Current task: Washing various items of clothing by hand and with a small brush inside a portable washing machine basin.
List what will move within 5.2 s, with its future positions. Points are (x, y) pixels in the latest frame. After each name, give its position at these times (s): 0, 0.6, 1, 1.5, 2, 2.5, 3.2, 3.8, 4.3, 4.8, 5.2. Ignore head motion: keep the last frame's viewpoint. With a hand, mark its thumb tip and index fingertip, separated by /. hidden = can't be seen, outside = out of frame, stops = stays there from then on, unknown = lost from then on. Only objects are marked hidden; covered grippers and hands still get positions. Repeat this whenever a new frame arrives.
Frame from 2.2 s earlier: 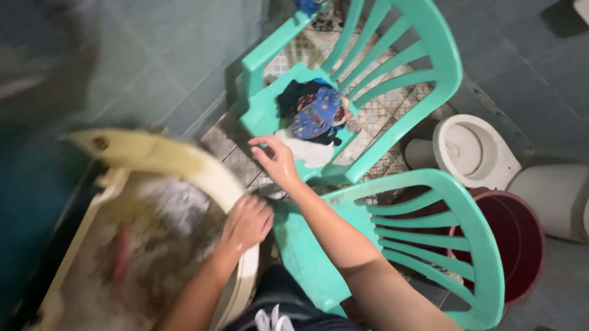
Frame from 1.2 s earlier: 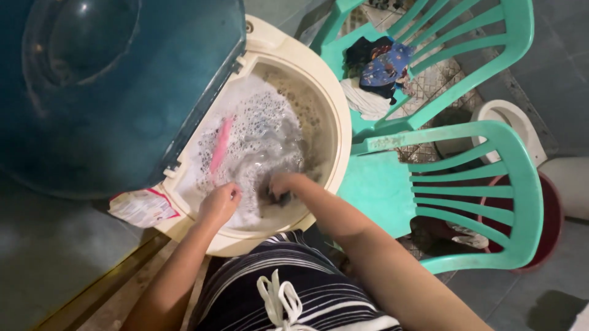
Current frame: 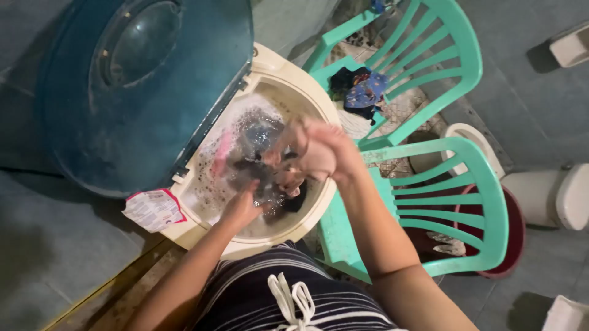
beige-pink bra: (304, 158) (282, 149) (261, 171) (253, 179) (256, 185) (256, 198) (255, 194) (245, 192) (250, 186) (251, 191) (253, 219)
left hand: (270, 205)/(256, 177) (266, 192)/(259, 180) (256, 193)/(255, 184) (245, 184)/(240, 173) (245, 188)/(254, 193) (243, 196)/(251, 200) (245, 187)/(252, 182) (234, 194)/(225, 176) (240, 191)/(235, 178) (233, 190)/(245, 183) (246, 203)/(252, 200)
right hand: (308, 128)/(295, 131) (297, 114)/(283, 110) (282, 126)/(273, 123) (269, 173)/(262, 178) (270, 166)/(261, 172) (267, 183)/(253, 195) (256, 178)/(255, 183) (247, 198)/(246, 196) (257, 199)/(254, 191) (254, 178)/(250, 170) (225, 193)/(224, 175)

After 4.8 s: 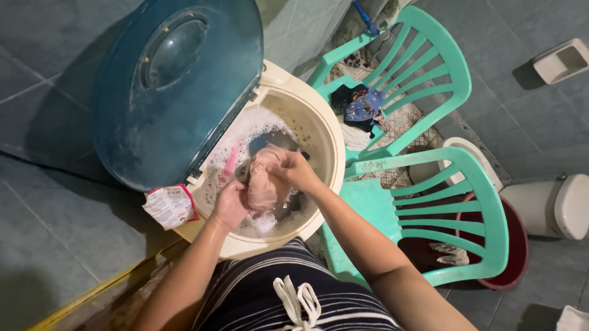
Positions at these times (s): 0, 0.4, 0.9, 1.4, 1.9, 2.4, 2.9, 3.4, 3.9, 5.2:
beige-pink bra: (263, 182) (262, 211) (251, 224) (241, 193) (241, 188) (254, 188) (256, 187) (258, 182) (256, 188) (257, 177)
white and red detergent sachet: (170, 206) (170, 206) (193, 180) (288, 152) (272, 164) (277, 157) (278, 163) (280, 156) (263, 152) (288, 161)
left hand: (246, 181)/(257, 175) (256, 195)/(261, 193) (247, 210)/(248, 200) (240, 185)/(250, 171) (228, 162)/(246, 152) (233, 164)/(258, 157) (243, 176)/(257, 166) (242, 177)/(250, 161) (237, 171)/(252, 158) (247, 173)/(251, 178)
right hand: (267, 169)/(263, 161) (237, 183)/(237, 165) (209, 187)/(206, 185) (288, 169)/(285, 149) (278, 169)/(276, 151) (285, 163)/(280, 143) (287, 168)/(278, 142) (279, 161)/(272, 147) (273, 166)/(268, 148) (287, 169)/(281, 160)

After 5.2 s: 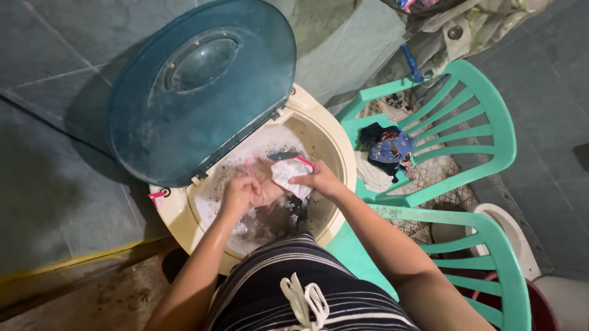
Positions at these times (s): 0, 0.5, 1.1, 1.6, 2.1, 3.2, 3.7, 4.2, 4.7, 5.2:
beige-pink bra: (262, 186) (259, 182) (265, 199) (271, 204) (271, 205) (267, 203) (262, 211) (257, 240) (252, 204) (254, 177)
white and red detergent sachet: (292, 175) (284, 180) (284, 172) (265, 179) (264, 179) (272, 181) (253, 169) (174, 214) (167, 209) (167, 209)
left hand: (254, 179)/(256, 185) (254, 179)/(260, 169) (259, 190)/(256, 171) (250, 188)/(249, 164) (257, 191)/(273, 178) (255, 188)/(256, 171) (254, 194)/(247, 178) (248, 196)/(243, 191) (237, 175)/(227, 174) (231, 157)/(241, 162)
right hand: (291, 183)/(288, 174) (284, 190)/(279, 177) (294, 183)/(291, 159) (285, 188)/(274, 158) (285, 188)/(276, 161) (287, 186)/(279, 168) (260, 172)/(254, 160) (171, 203)/(178, 204) (251, 179)/(252, 174) (257, 191)/(265, 177)

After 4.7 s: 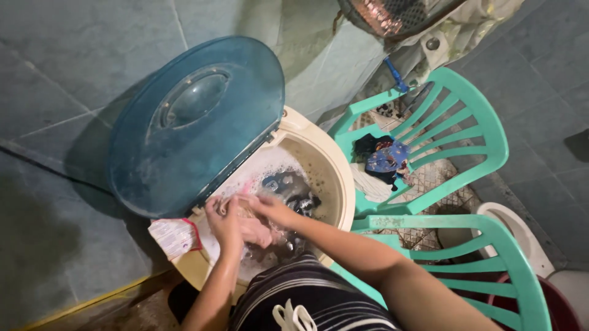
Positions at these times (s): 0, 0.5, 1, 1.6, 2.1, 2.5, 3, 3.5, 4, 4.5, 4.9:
beige-pink bra: (252, 226) (252, 200) (258, 203) (268, 193) (258, 205) (268, 218) (277, 224) (287, 191) (259, 210) (276, 213) (282, 226)
left hand: (235, 200)/(226, 199) (228, 182)/(239, 186) (247, 187)/(260, 196) (254, 186)/(266, 187) (246, 195)/(252, 196) (255, 194)/(265, 196) (262, 192)/(270, 196) (278, 204)/(274, 196) (257, 190)/(265, 197) (255, 192)/(263, 195) (259, 195)/(265, 196)
right hand: (250, 202)/(251, 197) (255, 213)/(263, 199) (251, 197)/(258, 203) (247, 203)/(260, 209) (251, 200)/(260, 206) (256, 196)/(260, 205) (267, 189)/(270, 190) (296, 170)/(286, 167) (253, 205)/(261, 207) (260, 187)/(263, 194) (268, 191)/(270, 197)

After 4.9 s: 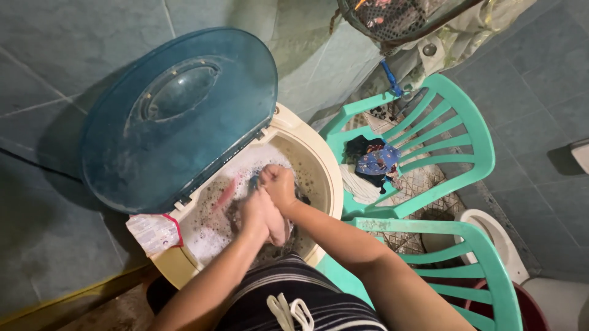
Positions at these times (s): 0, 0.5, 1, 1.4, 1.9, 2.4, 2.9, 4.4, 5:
beige-pink bra: (273, 217) (259, 213) (248, 203) (270, 210) (254, 180) (250, 184) (243, 185) (255, 181) (265, 174)
left hand: (251, 185)/(258, 187) (245, 185)/(249, 189) (239, 172)/(245, 189) (277, 197)/(275, 190) (243, 178)/(236, 163) (248, 169)/(257, 177) (252, 166)/(261, 169) (249, 156)/(253, 158) (247, 158)/(262, 156)
right hand: (260, 181)/(263, 187) (248, 194)/(252, 204) (245, 198)/(252, 208) (260, 155)/(258, 160) (285, 182)/(282, 171) (247, 184)/(250, 189) (241, 188)/(243, 197) (250, 172)/(257, 165) (283, 160)/(284, 148)

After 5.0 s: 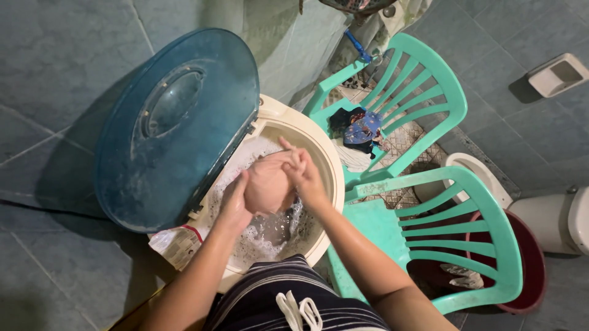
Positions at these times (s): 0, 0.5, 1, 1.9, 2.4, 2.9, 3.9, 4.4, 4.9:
beige-pink bra: (271, 184) (260, 208) (258, 209) (269, 213) (269, 217) (270, 214) (248, 205) (270, 222) (265, 219)
left hand: (251, 173)/(264, 167) (249, 171)/(258, 172) (250, 185)/(254, 187) (253, 190)/(266, 200) (254, 193)/(268, 203) (255, 189)/(270, 196) (247, 179)/(260, 187) (245, 187)/(253, 193) (247, 193)/(260, 196)
right hand: (285, 166)/(283, 154) (249, 190)/(254, 188) (250, 201)/(249, 200) unknown

